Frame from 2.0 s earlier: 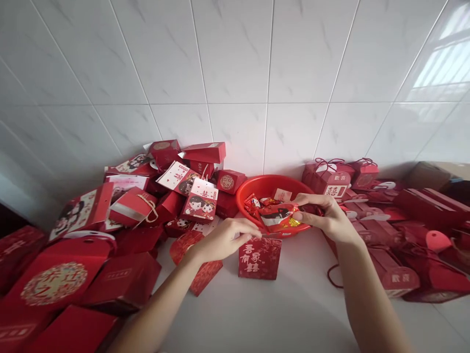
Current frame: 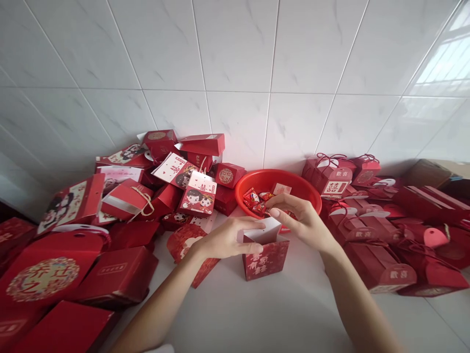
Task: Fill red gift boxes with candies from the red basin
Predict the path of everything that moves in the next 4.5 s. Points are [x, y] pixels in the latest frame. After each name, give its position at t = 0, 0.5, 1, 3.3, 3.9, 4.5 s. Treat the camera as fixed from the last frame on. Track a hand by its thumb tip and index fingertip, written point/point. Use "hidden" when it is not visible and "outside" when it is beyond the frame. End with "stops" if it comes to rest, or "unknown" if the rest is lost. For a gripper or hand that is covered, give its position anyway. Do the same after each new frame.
red patterned gift bag with gold characters: [264, 255] [261, 246] [261, 242] hidden hidden hidden
red and white cartoon couple gift bag: [199, 194] [199, 194] [199, 194] [201, 194] [199, 180] [277, 254]
left hand: [261, 251]/[269, 228] [250, 230]/[259, 229] [247, 220]/[253, 225] [193, 197]/[186, 190] [193, 186]/[189, 178] [233, 245]/[238, 227]
right hand: [271, 210]/[267, 209] [270, 218]/[274, 232] [269, 218]/[269, 221] [383, 199]/[381, 197] [303, 202]/[297, 196] [280, 229]/[289, 239]

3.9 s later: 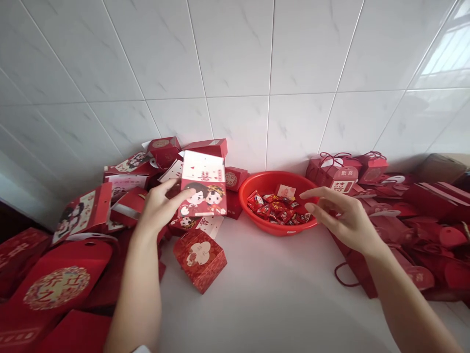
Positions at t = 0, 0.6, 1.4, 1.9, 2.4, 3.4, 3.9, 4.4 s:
red and white cartoon couple gift bag: [203, 185] [284, 258] [283, 256] [283, 256] [283, 257] [270, 261] stops
orange-red patterned box with cream emblem: [200, 260] [200, 260] [216, 228] [227, 180] [224, 189] [239, 240] stops
left hand: [197, 192]/[194, 183] [239, 250]/[243, 230] [211, 204]/[210, 204] [217, 170]/[218, 169] [225, 198]/[223, 201] [270, 246]/[273, 250] [258, 220]/[264, 222] [265, 207]/[267, 205]
right hand: [308, 204]/[301, 198] [286, 232]/[295, 242] [290, 236]/[289, 240] [291, 238]/[289, 241] [291, 242]/[290, 242] [283, 221]/[283, 236] [273, 201]/[270, 199] unknown

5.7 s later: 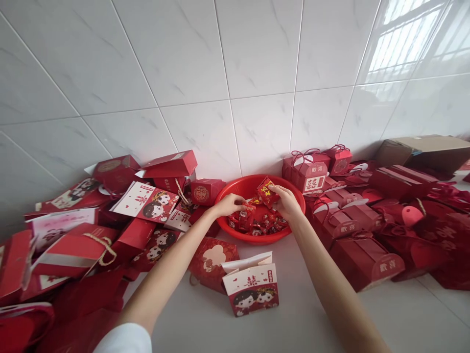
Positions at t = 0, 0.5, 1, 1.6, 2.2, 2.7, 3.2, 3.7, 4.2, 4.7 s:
red and white cartoon couple gift bag: [251, 287] [251, 287] [251, 287] [257, 282] [257, 286] [259, 288] [260, 290] [259, 285] [250, 264] [267, 250]
handful of red and yellow wrapped candies: [267, 192] [256, 194] [254, 197] [263, 230] [259, 244] [254, 257] [265, 268] hidden hidden hidden
left hand: [249, 209]/[248, 207] [239, 197]/[238, 188] [225, 216]/[225, 204] [248, 260]/[246, 252] [253, 278]/[256, 249] [254, 281]/[254, 248] [255, 283]/[255, 247] [251, 275]/[256, 250] [231, 238]/[234, 231] [230, 234]/[237, 230]
right hand: [267, 187]/[269, 189] [256, 190]/[257, 189] [256, 195]/[254, 192] [267, 230]/[258, 220] [259, 246]/[248, 236] [258, 256]/[246, 255] [264, 267]/[251, 275] [265, 255]/[251, 243] [266, 236]/[257, 219] [265, 215]/[270, 220]

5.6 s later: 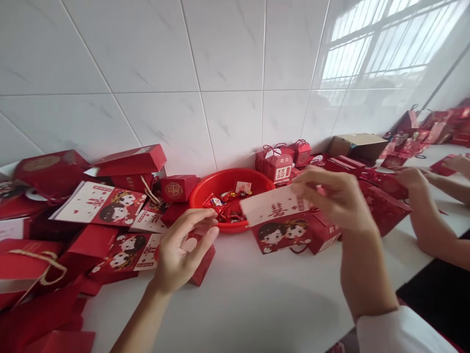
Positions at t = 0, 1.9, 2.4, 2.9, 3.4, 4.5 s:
small dark red box with round gold emblem: [177, 188] [177, 188] [177, 188] [179, 189] [245, 268] [241, 257]
left hand: [213, 230]/[216, 215] [131, 227]/[133, 224] [165, 190]/[160, 193] [173, 177]/[170, 180] [241, 277]/[239, 261] [232, 257]/[240, 261]

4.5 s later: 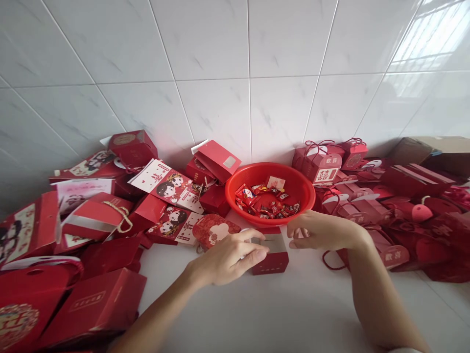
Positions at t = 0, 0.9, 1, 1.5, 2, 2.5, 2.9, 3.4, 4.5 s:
handful of red and white wrapped candies: hidden hidden hidden hidden hidden [282, 189] [291, 189] [292, 187] [292, 186]
left hand: [265, 252]/[269, 257] [267, 209]/[271, 207] [264, 205]/[269, 202] [260, 216]/[263, 210] [271, 215]/[265, 214] [274, 204]/[270, 202] [289, 183]/[291, 174] [241, 213]/[250, 205] [278, 184]/[276, 179]
right hand: [292, 242]/[293, 246] [281, 192]/[277, 193] [278, 193]/[276, 194] [277, 196]/[275, 197] [277, 196]/[275, 196] [279, 187]/[280, 185] [289, 175]/[287, 177] [293, 175]/[296, 177] [294, 177]/[295, 176]

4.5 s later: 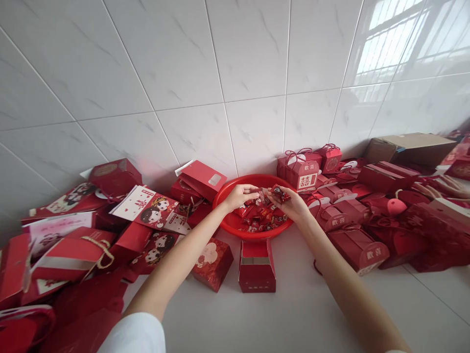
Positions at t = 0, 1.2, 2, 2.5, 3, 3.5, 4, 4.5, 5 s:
small dark red box with round gold emblem: [256, 267] [256, 267] [256, 267] [256, 267] [256, 267] [256, 267] [256, 267] [259, 280] [258, 282]
handful of red and white wrapped candies: [276, 196] [284, 193] [282, 192] [276, 195] [259, 222] [268, 244] [268, 245] [266, 250] [254, 252]
pink and white packet with yellow flower clip: [263, 194] [263, 194] hidden hidden [272, 190] [233, 219] [217, 302] [212, 327] [198, 336]
left hand: [262, 196]/[261, 192] [248, 213]/[251, 210] [267, 198]/[267, 192] [268, 207]/[267, 203] [267, 189]/[269, 184] [226, 209]/[230, 208] [250, 257]/[251, 270] [250, 267]/[233, 289] [253, 301]/[254, 265]
right hand: [277, 187]/[277, 187] [288, 184]/[291, 185] [286, 184]/[288, 184] [280, 185]/[281, 184] [253, 210]/[249, 207] [253, 234]/[247, 235] [251, 232]/[245, 234] [250, 245]/[247, 248] [244, 244]/[235, 241]

